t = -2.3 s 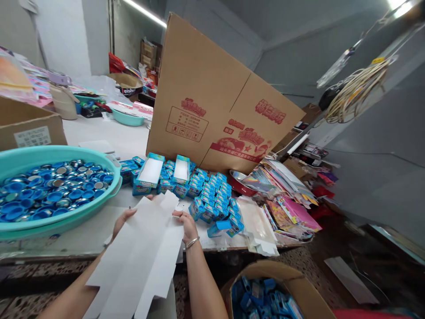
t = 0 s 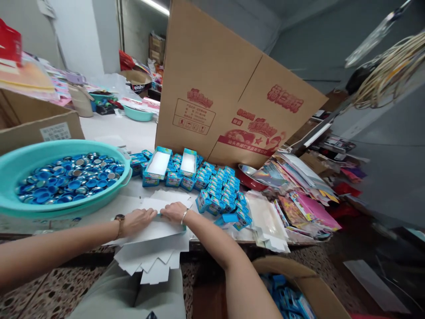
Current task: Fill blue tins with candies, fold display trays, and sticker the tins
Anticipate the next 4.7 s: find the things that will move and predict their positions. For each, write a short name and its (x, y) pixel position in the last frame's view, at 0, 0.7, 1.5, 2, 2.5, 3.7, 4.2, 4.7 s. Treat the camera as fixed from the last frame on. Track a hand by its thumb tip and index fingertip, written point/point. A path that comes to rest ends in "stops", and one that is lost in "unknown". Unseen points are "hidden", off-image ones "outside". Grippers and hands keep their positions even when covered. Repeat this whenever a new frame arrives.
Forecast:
blue and white cardboard display tray: (153, 227) (155, 234) (152, 238) (149, 241) (145, 237) (170, 182) (184, 150) (184, 150)
left hand: (152, 217)/(153, 221) (154, 214)/(152, 200) (162, 206)/(157, 193) (156, 208)/(159, 199) (151, 217)/(160, 207) (132, 192)/(131, 177) (157, 225)/(147, 204) (155, 206)/(145, 190)
right hand: (163, 217)/(163, 215) (167, 221)/(171, 202) (175, 201)/(175, 198) (163, 211)/(162, 207) (172, 216)/(172, 210) (187, 181)/(187, 181) (181, 216)/(196, 212) (195, 207)/(197, 202)

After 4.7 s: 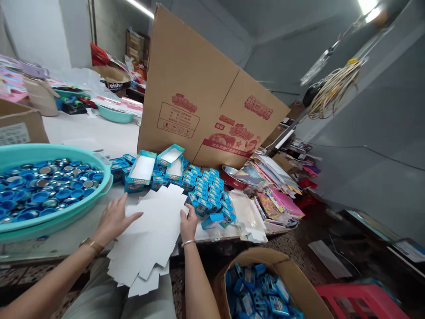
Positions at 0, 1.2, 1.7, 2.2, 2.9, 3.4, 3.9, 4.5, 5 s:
blue and white cardboard display tray: (150, 232) (149, 231) (146, 253) (143, 258) (135, 257) (133, 242) (139, 232) (144, 244) (140, 253)
left hand: (141, 215)/(128, 199) (150, 230)/(136, 210) (141, 205)/(149, 199) (153, 200)/(153, 197) (154, 217)/(156, 210) (149, 229)/(151, 220) (130, 224)/(137, 226) (133, 231)/(129, 206) (148, 221)/(142, 204)
right hand: (183, 211)/(185, 206) (178, 210)/(182, 205) (182, 213)/(181, 207) (167, 202)/(163, 206) (159, 211)/(159, 209) (160, 220)/(162, 215) (154, 223)/(155, 221) (157, 228)/(159, 200) (160, 209)/(160, 210)

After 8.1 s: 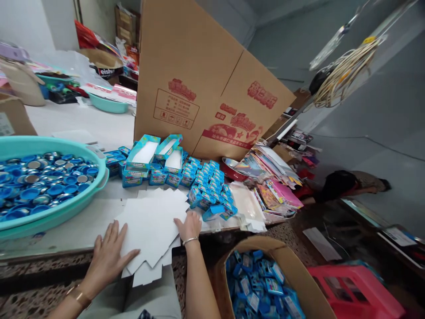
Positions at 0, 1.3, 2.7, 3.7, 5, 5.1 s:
blue and white cardboard display tray: (150, 226) (145, 240) (143, 254) (133, 239) (145, 225) (149, 229)
left hand: (135, 248)/(125, 226) (139, 202)/(135, 203) (152, 194)/(155, 192) (156, 218)/(154, 210) (140, 210)/(144, 213) (141, 207)/(147, 208)
right hand: (177, 218)/(185, 214) (169, 207)/(171, 201) unknown

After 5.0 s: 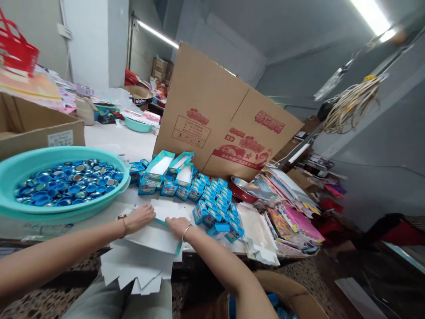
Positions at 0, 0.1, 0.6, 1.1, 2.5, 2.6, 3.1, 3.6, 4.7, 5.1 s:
blue and white cardboard display tray: (153, 232) (156, 236) (152, 244) (149, 248) (151, 231) (158, 222) (182, 160) stops
left hand: (151, 215)/(153, 219) (152, 212)/(157, 215) (148, 210)/(151, 208) (155, 205)/(157, 203) (143, 220)/(145, 221) (144, 212)/(145, 202) (136, 244)/(131, 220) (138, 249)/(132, 226) (162, 201)/(164, 204) (160, 199)/(158, 197)
right hand: (167, 229)/(164, 222) (160, 224)/(160, 215) (164, 208)/(162, 207) (163, 210)/(161, 212) (165, 221)/(165, 220) (170, 213)/(171, 212) (187, 200)/(191, 204) (186, 242)/(193, 242) (180, 201)/(179, 210) (173, 196)/(169, 203)

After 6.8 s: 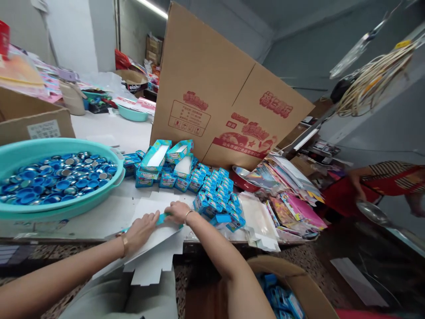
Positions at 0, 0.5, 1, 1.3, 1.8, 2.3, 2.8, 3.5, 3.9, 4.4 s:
blue and white cardboard display tray: (141, 241) (144, 233) (159, 225) (156, 235) (151, 242) (147, 243) (141, 243) (144, 243) stops
left hand: (154, 228)/(158, 217) (140, 221)/(145, 225) (139, 206)/(130, 190) (144, 206)/(148, 195) (150, 199)/(148, 195) (156, 198)/(161, 196) (154, 195)/(157, 191) (155, 196)/(157, 192) (154, 195)/(160, 194) (157, 196)/(161, 194)
right hand: (167, 217)/(168, 212) (164, 220)/(165, 218) (165, 213)/(161, 197) (164, 214)/(164, 198) (168, 199)/(167, 201) (158, 208)/(160, 210) (154, 212)/(158, 211) (158, 207)/(158, 206) (149, 220)/(153, 204) (156, 212)/(154, 207)

